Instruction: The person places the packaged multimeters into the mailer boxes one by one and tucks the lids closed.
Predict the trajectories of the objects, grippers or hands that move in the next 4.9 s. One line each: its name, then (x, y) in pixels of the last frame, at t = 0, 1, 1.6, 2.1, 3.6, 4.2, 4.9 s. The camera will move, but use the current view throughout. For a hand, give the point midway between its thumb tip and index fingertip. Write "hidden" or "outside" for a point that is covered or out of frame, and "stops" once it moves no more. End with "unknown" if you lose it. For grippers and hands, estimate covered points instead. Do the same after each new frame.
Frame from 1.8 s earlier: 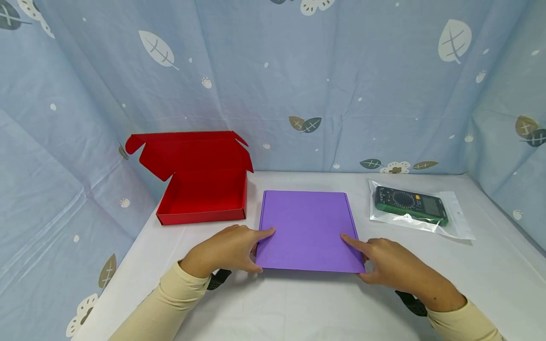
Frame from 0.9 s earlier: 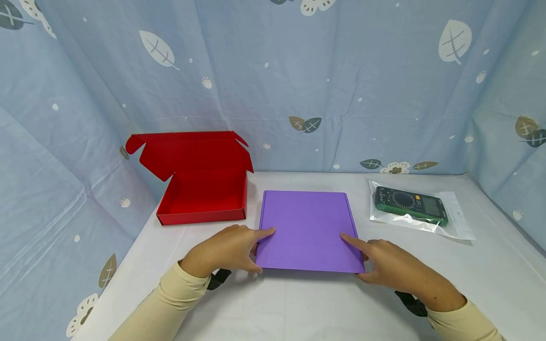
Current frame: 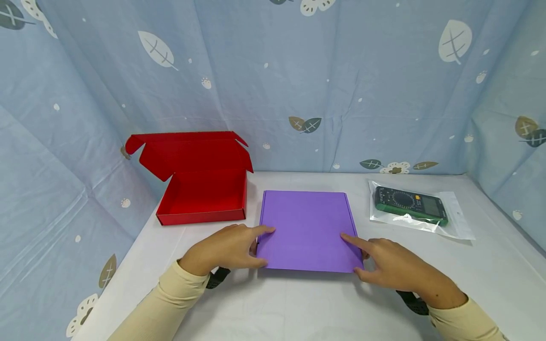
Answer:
purple mailer box: (307, 230) (307, 230) (307, 230) (307, 230) (307, 228) (307, 226) (305, 207)
left hand: (267, 250) (265, 250) (265, 251) (267, 247) (269, 246) (269, 244) (270, 223)
right hand: (348, 255) (349, 254) (348, 254) (347, 254) (347, 253) (347, 251) (341, 230)

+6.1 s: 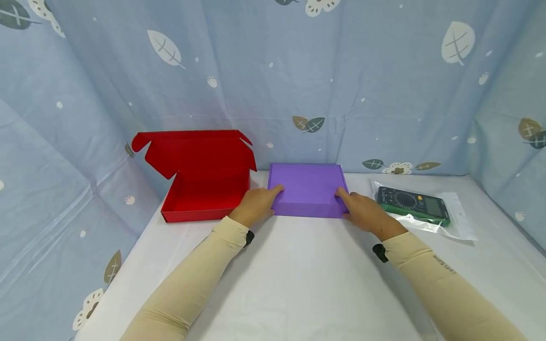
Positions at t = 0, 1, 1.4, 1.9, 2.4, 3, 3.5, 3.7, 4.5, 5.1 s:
red mailer box: (206, 182) (206, 182) (206, 182) (206, 182) (206, 182) (206, 182) (206, 182) (207, 182) (207, 190) (209, 207)
left hand: (276, 203) (276, 203) (275, 203) (276, 203) (276, 202) (228, 183) (174, 195) (167, 198) (164, 210) (165, 226)
right hand: (339, 208) (365, 196) (386, 198) (399, 203) (399, 205) (399, 206) (401, 206) (403, 208) (411, 213) (411, 214)

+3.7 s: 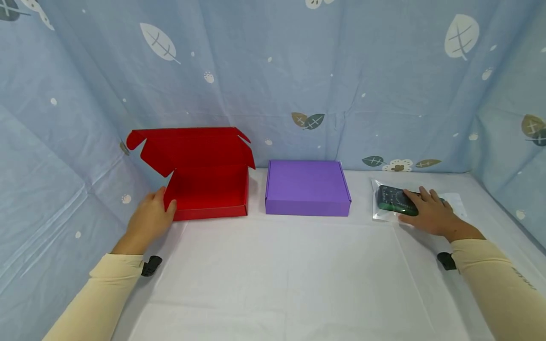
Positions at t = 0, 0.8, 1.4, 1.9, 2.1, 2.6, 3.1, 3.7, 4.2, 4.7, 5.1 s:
red mailer box: (204, 180) (204, 188) (206, 206) (206, 216) (207, 220) (210, 227) (218, 233) (239, 231) (262, 230) (275, 228) (287, 229)
green multimeter in plastic bag: (415, 204) (413, 208) (415, 210) (416, 211) (417, 212) (419, 214) (419, 220) (404, 236) (389, 252) (387, 256) (382, 257)
left hand: (164, 197) (160, 209) (162, 226) (161, 236) (161, 241) (165, 248) (173, 253) (192, 251) (212, 248) (225, 243) (237, 244)
right hand: (404, 206) (412, 211) (412, 212) (413, 211) (414, 211) (416, 215) (413, 220) (397, 237) (380, 255) (377, 259) (373, 262)

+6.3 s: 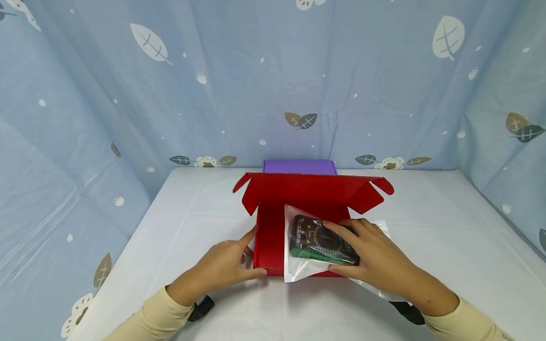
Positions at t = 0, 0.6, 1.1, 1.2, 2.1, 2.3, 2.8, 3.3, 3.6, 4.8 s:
green multimeter in plastic bag: (332, 242) (311, 238) (302, 232) (301, 231) (301, 233) (301, 235) (300, 234) (300, 234) (299, 241) (299, 241)
left hand: (261, 251) (260, 250) (259, 253) (259, 253) (260, 252) (260, 252) (259, 252) (259, 250) (246, 226) (248, 191)
right hand: (326, 250) (306, 246) (298, 237) (297, 236) (295, 238) (294, 240) (293, 242) (311, 230) (344, 222) (365, 195)

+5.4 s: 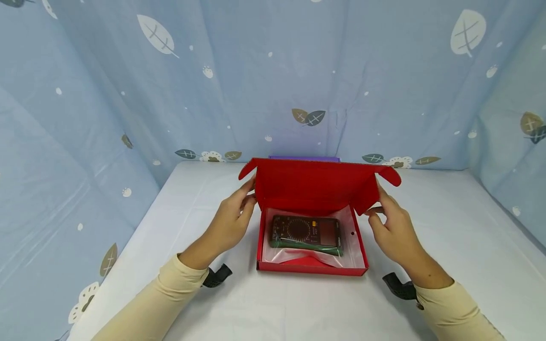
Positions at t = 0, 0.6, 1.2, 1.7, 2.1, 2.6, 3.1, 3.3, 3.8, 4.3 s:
red mailer box: (312, 220) (312, 220) (312, 222) (313, 224) (312, 230) (313, 234) stops
left hand: (256, 187) (255, 189) (253, 191) (253, 192) (250, 196) (250, 199) (250, 204) (253, 205) (258, 210) (261, 215)
right hand: (371, 195) (371, 194) (373, 194) (374, 195) (373, 200) (370, 205) (368, 211) (367, 215) (361, 222) (359, 225)

